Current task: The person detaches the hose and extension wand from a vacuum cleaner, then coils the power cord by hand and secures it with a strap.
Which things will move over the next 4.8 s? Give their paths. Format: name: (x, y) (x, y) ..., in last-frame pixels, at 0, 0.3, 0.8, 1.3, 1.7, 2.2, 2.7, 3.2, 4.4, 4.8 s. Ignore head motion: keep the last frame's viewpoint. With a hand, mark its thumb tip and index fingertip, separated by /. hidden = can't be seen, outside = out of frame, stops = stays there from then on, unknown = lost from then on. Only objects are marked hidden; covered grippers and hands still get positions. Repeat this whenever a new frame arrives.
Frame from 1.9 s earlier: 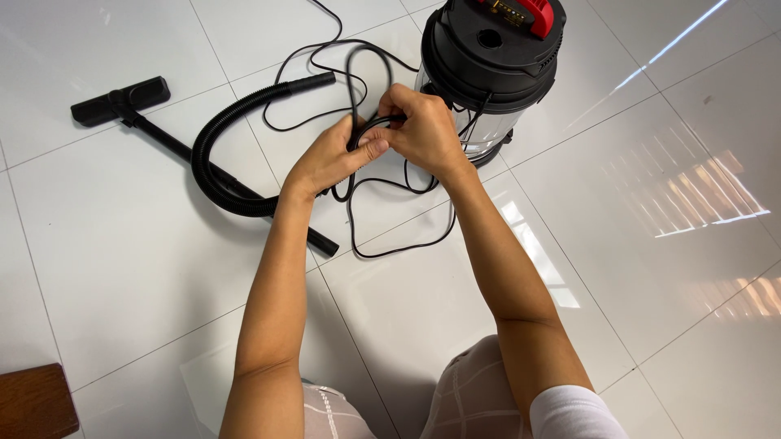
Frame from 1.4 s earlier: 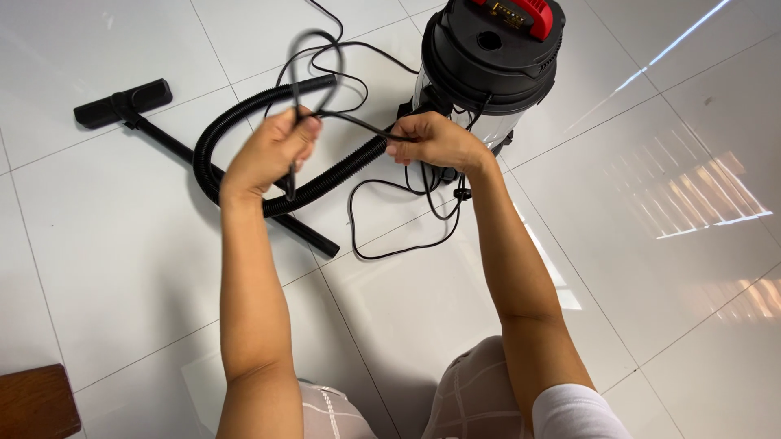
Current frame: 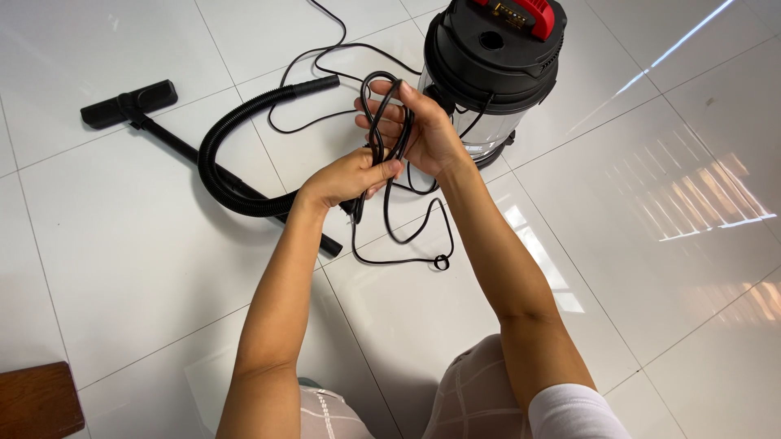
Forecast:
black power cord: (382, 149) (386, 159) (398, 149) (394, 146) (399, 145) (392, 151) (389, 154) (310, 122) (367, 140) (328, 127)
small black cord strap: (442, 262) (431, 271) (428, 269) (428, 269) (428, 269) (426, 271) (424, 280) (417, 275) (347, 240) (352, 234)
left hand: (403, 159)/(388, 180) (407, 174)/(389, 195) (409, 164)/(416, 174) (408, 152)/(391, 181) (410, 162)/(410, 178) (408, 153)/(399, 184) (402, 158)/(392, 182) (304, 90)/(324, 116) (389, 146)/(374, 156) (340, 120)/(342, 145)
right hand: (407, 84)/(377, 85) (394, 93)/(371, 86) (416, 77)/(403, 86) (390, 99)/(393, 81) (402, 83)/(399, 88) (417, 140)/(374, 124) (389, 92)/(406, 140) (381, 138)/(353, 132) (364, 115)/(372, 133) (390, 113)/(396, 125)

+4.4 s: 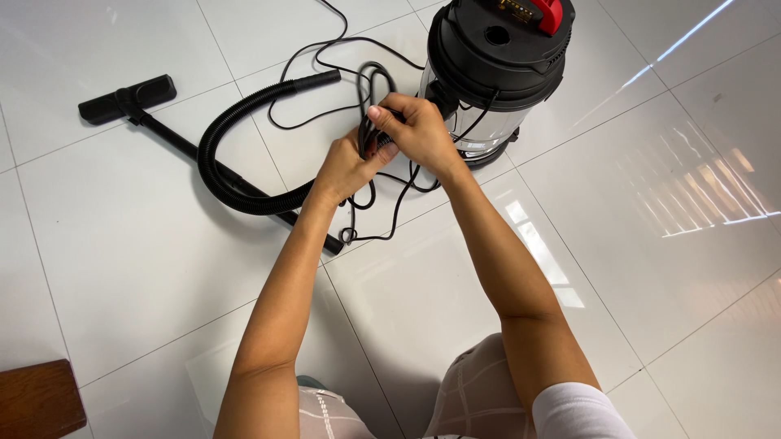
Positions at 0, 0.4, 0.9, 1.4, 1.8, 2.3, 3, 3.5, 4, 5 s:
black power cord: (369, 134) (328, 120) (384, 136) (388, 148) (395, 146) (404, 149) (249, 99) (234, 93) (339, 110) (338, 119)
small black cord strap: (348, 235) (353, 230) (356, 211) (355, 214) hidden hidden hidden (410, 202) (423, 226) hidden
left hand: (391, 140)/(376, 151) (341, 113)/(343, 139) (394, 143)/(388, 152) (408, 164)/(391, 178) (418, 165)/(415, 183) (416, 159)/(417, 168) (222, 59)/(253, 72) (250, 72)/(252, 91) (349, 94)/(350, 123) (362, 128)/(357, 135)
right hand: (366, 108)/(373, 127) (392, 107)/(398, 119) (414, 74)/(407, 86) (397, 79)/(386, 79) (390, 79)/(384, 91) (411, 54)/(410, 101) (381, 111)/(342, 170) (387, 160)/(397, 170) (361, 142)/(372, 144) (405, 140)/(416, 151)

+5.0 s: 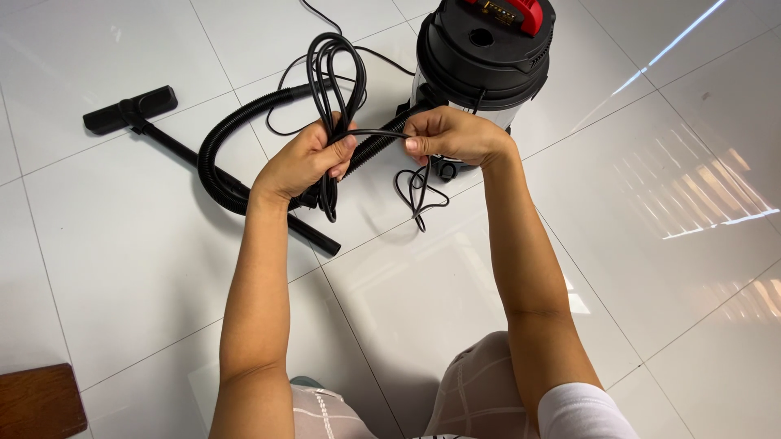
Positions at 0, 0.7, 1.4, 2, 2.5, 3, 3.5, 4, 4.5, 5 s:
black power cord: (334, 128) (373, 133) (386, 138) (396, 158) (401, 150) (286, 111) (153, 121) (180, 110) (213, 112) (270, 111)
small black cord strap: hidden (397, 171) (397, 177) hidden hidden (380, 201) (403, 245) (409, 198) stops
left hand: (358, 136)/(354, 143) (390, 145)/(378, 142) (406, 152)/(397, 156) (416, 177)/(401, 185) (413, 164)/(412, 167) (272, 78)/(304, 104) (88, 90)/(146, 111) (150, 80)/(190, 103) (208, 75)/(223, 113) (290, 97)/(292, 122)
right hand: (402, 147)/(413, 158) (423, 58)/(405, 84) (410, 64)/(403, 61) (394, 84)/(390, 100) (397, 64)/(410, 92) (392, 100)/(347, 127) (389, 202)/(394, 199) (395, 126)/(393, 138) (360, 196)/(364, 183) (345, 192)/(346, 180)

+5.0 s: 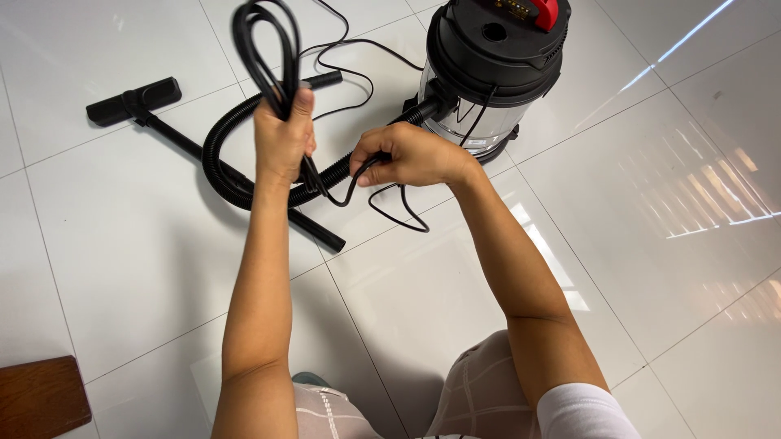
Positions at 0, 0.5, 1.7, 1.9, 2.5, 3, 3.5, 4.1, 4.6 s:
black power cord: (286, 104) (350, 121) (363, 120) (371, 124) (372, 135) (354, 128) (243, 104) (215, 102) (213, 102)
small black cord strap: (420, 200) (419, 203) (392, 189) (393, 188) (394, 193) (396, 191) (395, 198) (437, 196) (472, 195)
left hand: (305, 89)/(306, 115) (365, 130)/(372, 126) (385, 126)/(375, 140) (395, 133)/(394, 133) (406, 152)/(390, 162) (380, 123)/(385, 133) (223, 70)/(248, 80) (203, 66)/(228, 81) (224, 73)/(238, 85)
right hand: (359, 188)/(359, 176) (358, 130)/(375, 114) (403, 77)/(393, 88) (409, 72)/(396, 80) (406, 71)/(395, 77) (394, 75)/(389, 78) (341, 152)/(326, 166) (367, 216)/(371, 214) (406, 185)/(410, 183)

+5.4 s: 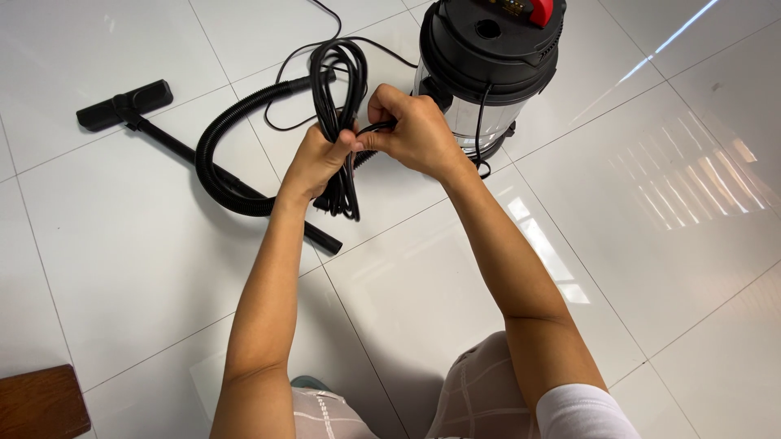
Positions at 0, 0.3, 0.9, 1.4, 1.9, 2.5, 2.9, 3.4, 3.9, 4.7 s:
black power cord: (338, 128) (337, 141) (312, 117) (366, 127) (395, 133) (396, 136) (369, 135) (353, 140) (392, 159) (386, 152)
black and steel canister vacuum cleaner with hose: (486, 63) (486, 63) (486, 63) (486, 63) (486, 63) (487, 76) (475, 91) (466, 92) stops
small black cord strap: (483, 169) (480, 150) (472, 111) (467, 116) (464, 121) (462, 126) (436, 143) (411, 160) stops
left hand: (352, 132)/(348, 148) (366, 157)/(353, 159) (348, 111)/(342, 124) (394, 126)/(386, 138) (430, 144)/(423, 137) (422, 134)/(427, 139) (385, 119)/(396, 132) (381, 138)/(381, 143) (412, 168)/(407, 172) (412, 160)/(406, 165)
right hand: (353, 145)/(377, 125) (364, 141)/(383, 130) (401, 86)/(399, 110) (423, 81)/(410, 94) (440, 83)/(424, 86) (481, 101)/(479, 99) (433, 165)/(442, 139) (415, 146)/(416, 158) (413, 151)/(420, 164) (414, 144)/(418, 158)

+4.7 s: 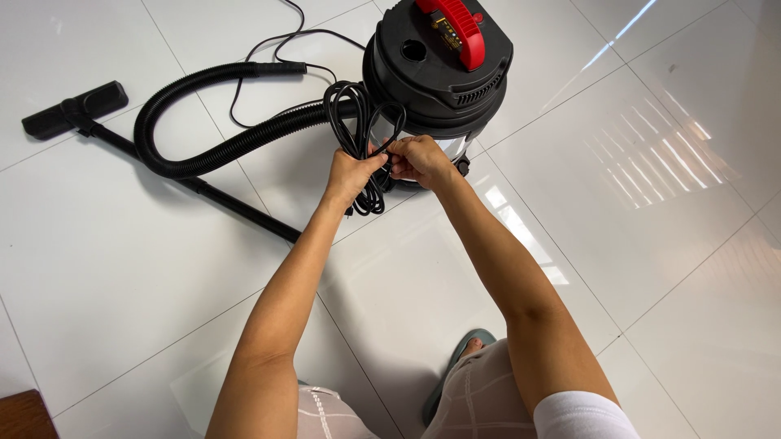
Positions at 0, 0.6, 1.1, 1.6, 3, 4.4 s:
black power cord: (358, 149) (362, 145) (351, 148) (351, 151) (354, 149) (372, 170)
small black cord strap: (388, 159) (392, 159) (380, 149) (377, 143) (378, 123) (355, 151)
left hand: (384, 156)/(379, 161) (387, 158)/(380, 161) (371, 143)/(369, 144) (371, 143)/(370, 145) (378, 141)/(375, 149) (389, 169)/(389, 175)
right hand: (386, 139)/(391, 153) (388, 136)/(395, 151) (385, 163)/(385, 153) (379, 147)/(384, 152) (395, 132)/(389, 131) (355, 155)/(358, 151)

